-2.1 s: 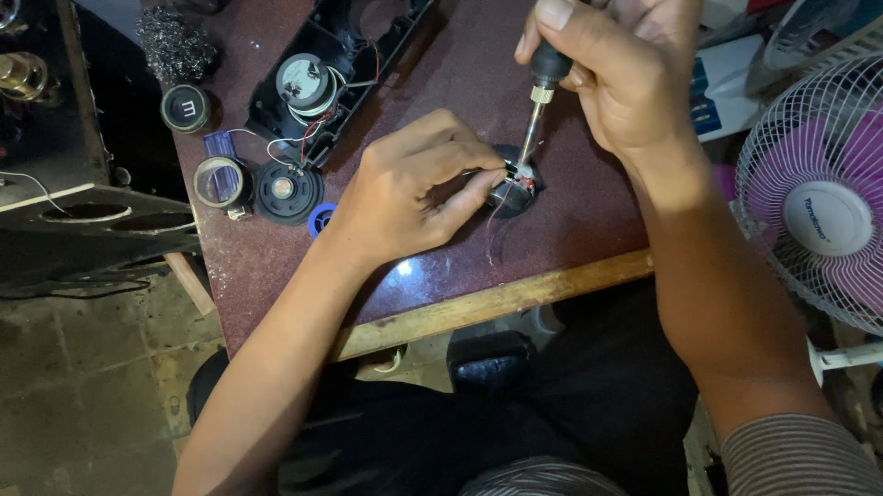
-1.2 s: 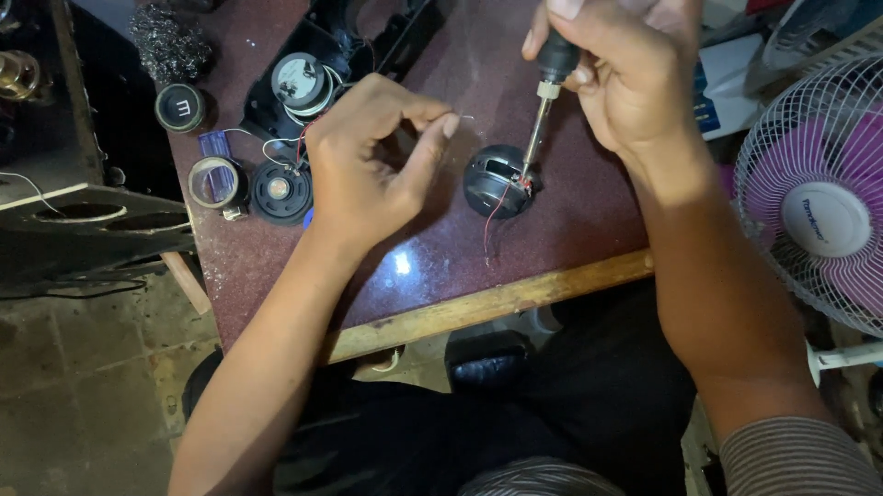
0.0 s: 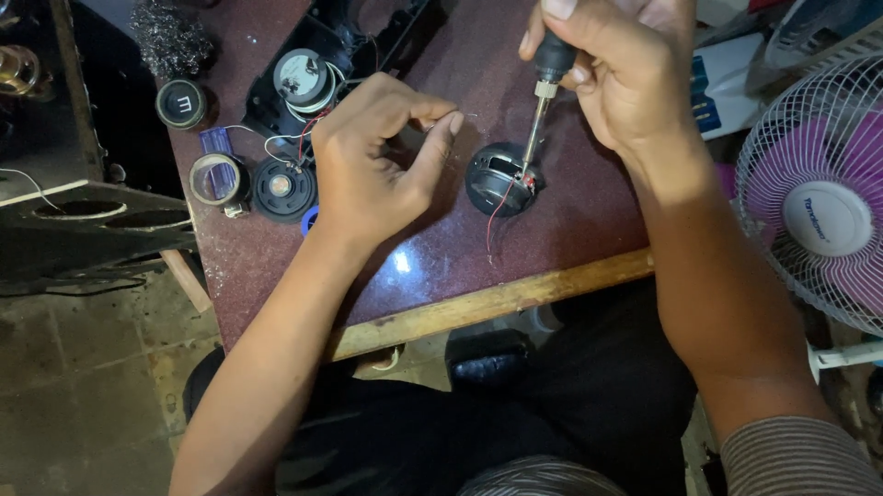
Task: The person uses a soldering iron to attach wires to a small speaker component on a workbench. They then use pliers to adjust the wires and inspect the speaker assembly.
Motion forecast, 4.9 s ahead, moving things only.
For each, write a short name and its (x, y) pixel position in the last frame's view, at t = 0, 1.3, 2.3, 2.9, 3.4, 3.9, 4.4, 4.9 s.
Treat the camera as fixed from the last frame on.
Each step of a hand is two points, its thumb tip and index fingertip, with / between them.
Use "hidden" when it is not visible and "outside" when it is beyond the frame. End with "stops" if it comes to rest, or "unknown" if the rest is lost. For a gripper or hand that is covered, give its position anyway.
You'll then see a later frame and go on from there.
soldering iron with blue handle: (553, 61) (553, 59) (553, 61) (557, 59) (548, 61) (564, 51) (662, 63) (668, 146)
thin solder wire strand: (465, 113) (467, 117) (464, 115) (465, 114) (463, 115) (453, 109) (430, 136) (402, 168)
left hand: (455, 111)/(453, 123) (456, 113)/(455, 126) (454, 111)/(453, 122) (454, 112)/(452, 122) (454, 114)/(453, 122) (440, 110)/(438, 114) (404, 145)/(426, 96) (507, 207)/(501, 197)
right hand: outside/(546, 45) (554, 3)/(545, 43) (555, 3)/(550, 42) (560, 1)/(548, 32) (547, 6)/(540, 38) (576, 0)/(564, 18) (706, 15)/(720, 6) (700, 144)/(724, 122)

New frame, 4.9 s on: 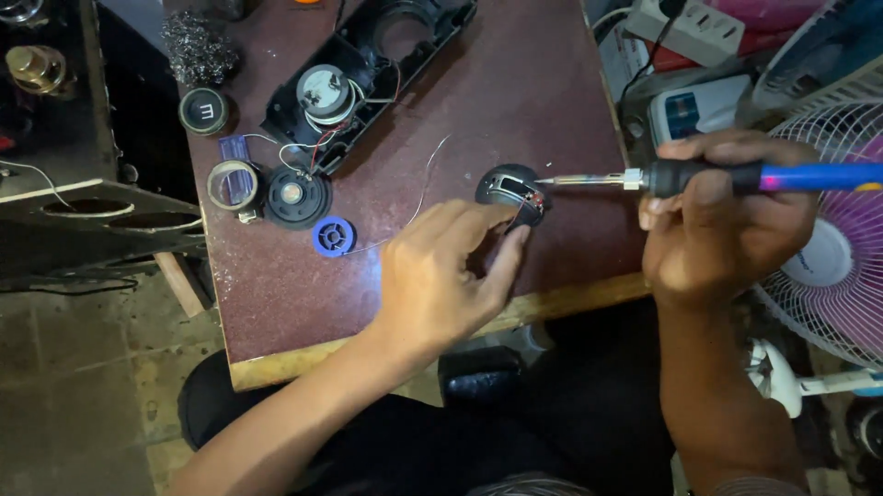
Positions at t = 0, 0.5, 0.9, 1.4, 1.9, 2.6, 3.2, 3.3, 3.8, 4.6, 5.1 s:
soldering iron with blue handle: (672, 178) (666, 188) (667, 180) (673, 173) (670, 129) (630, 107) (579, 78) (573, 86) stops
left hand: (519, 227)/(513, 217) (523, 223)/(522, 214) (509, 216)/(504, 211) (510, 201)/(509, 188) (508, 180)/(518, 170) (511, 171)/(520, 176) (514, 176)/(516, 167) stops
right hand: (702, 178)/(722, 159) (697, 189)/(714, 175) (698, 184)/(712, 164) (709, 172)/(710, 154) (721, 103)/(697, 80) (664, 61)/(647, 71) (601, 16)/(587, 26) (595, 20)/(578, 33) (583, 19)/(562, 45) (590, 22)/(571, 42) (583, 23)/(566, 46)

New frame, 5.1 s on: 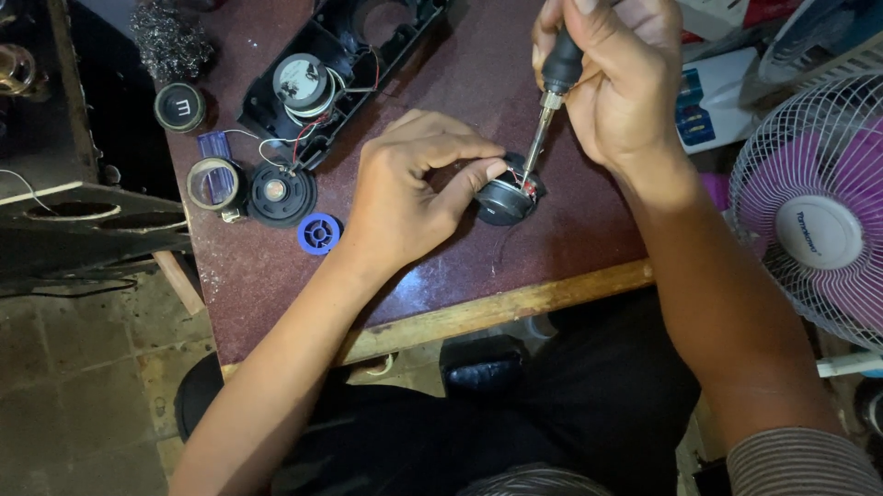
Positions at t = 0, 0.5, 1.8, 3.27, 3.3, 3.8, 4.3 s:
soldering iron with blue handle: (561, 69) (562, 68) (598, 76) (605, 75) (613, 72) (642, 62) outside
left hand: (507, 164)/(502, 153) (505, 163)/(503, 154) (502, 166)/(501, 158) (502, 167)/(502, 156) (502, 167)/(502, 155) (501, 169)/(502, 154) (400, 129)/(399, 87)
right hand: outside/(556, 23) outside/(553, 25) (628, 7)/(598, 30) (642, 7)/(610, 24) (651, 1)/(620, 21) outside/(655, 11) outside

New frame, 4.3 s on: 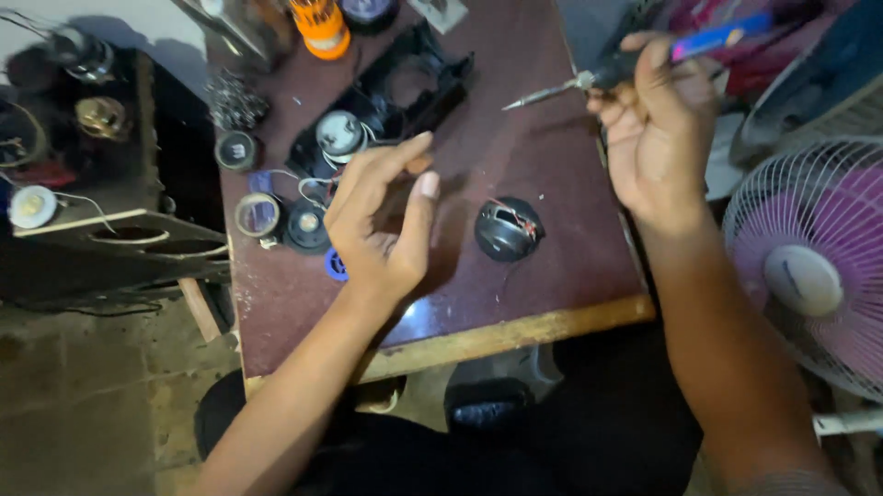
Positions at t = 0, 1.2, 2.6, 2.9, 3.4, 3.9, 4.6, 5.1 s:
soldering iron with blue handle: (617, 70) (501, 1) (491, 23) stops
small black speaker driver with red wires: (508, 227) (508, 227) (508, 227) (508, 227) (508, 227) (505, 227) (508, 232) (466, 251)
left hand: (423, 173)/(424, 142) (428, 202)/(443, 191) (434, 208)/(448, 196) (428, 203)/(443, 192) (439, 212)/(456, 191) (469, 260)/(461, 248) (488, 281)/(474, 202) (473, 319)/(461, 188)
right hand: (653, 47)/(630, 48) outside (592, 1)/(606, 38) (623, 458)/(590, 423) (571, 387)/(566, 376) (509, 252)/(529, 214) (520, 245)/(536, 217) (545, 256)/(539, 235)

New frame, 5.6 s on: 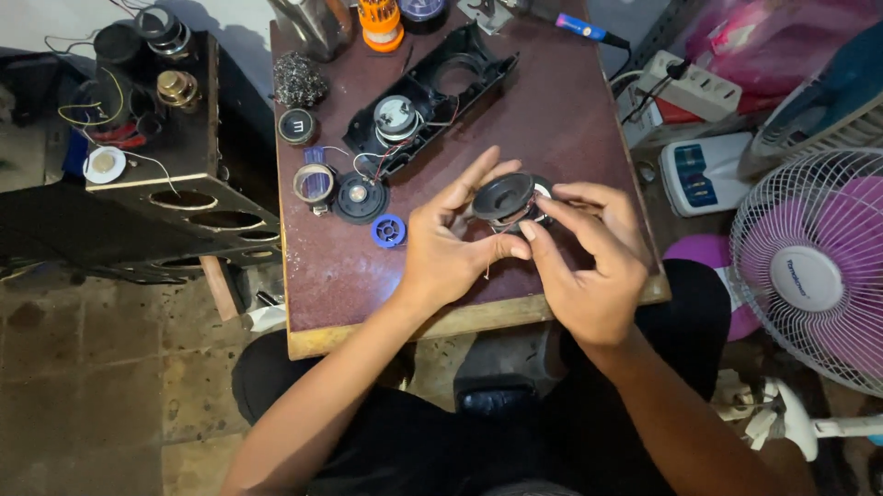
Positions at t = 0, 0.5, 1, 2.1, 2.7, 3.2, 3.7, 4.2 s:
small black speaker driver with red wires: (505, 201) (506, 203) (507, 204) (501, 204) (441, 173) (399, 162) (419, 171) (426, 179)
black ring magnet with white inner rim: (539, 193) (542, 195) (543, 198) (541, 204) (528, 203) (520, 204) stops
left hand: (529, 253)/(494, 152) (541, 251)/(494, 152) (541, 253)/(494, 152) (546, 253)/(478, 142) (497, 219)/(435, 122) (462, 208)/(401, 113) (478, 228)/(428, 123) (491, 227)/(437, 131)
right hand: (529, 218)/(540, 196) (530, 215)/(542, 201) (530, 215)/(548, 212) (559, 208)/(556, 195) (550, 180)/(538, 171) (483, 175)/(482, 165) (492, 171)/(488, 156) (486, 179)/(490, 159)

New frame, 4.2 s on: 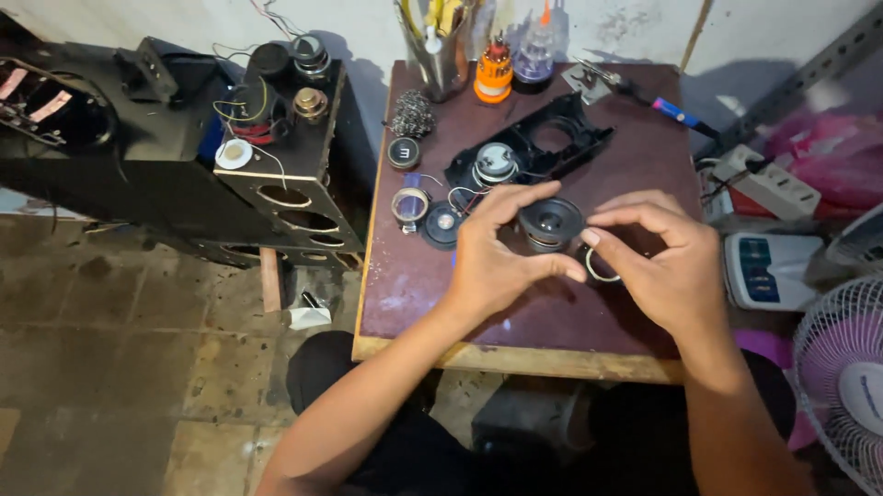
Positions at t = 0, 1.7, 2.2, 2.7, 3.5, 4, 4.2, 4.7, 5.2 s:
small black speaker driver with red wires: (550, 223) (567, 273) (567, 257) (539, 223) (553, 230) stops
red-handled utility knife: hidden outside outside (712, 50) (799, 303) (769, 336) (774, 354) (762, 351) (723, 338)
left hand: (587, 278)/(554, 183) (582, 320)/(593, 248) (587, 309)/(587, 230) (576, 272)/(559, 190) (580, 290)/(572, 194) stops
right hand: (584, 233)/(593, 216) (489, 4)/outside outside/(475, 7) outside (791, 319)/(776, 277) (734, 362)/(752, 320) (737, 355)/(686, 293) (725, 356)/(678, 296) (691, 315)/(704, 318)

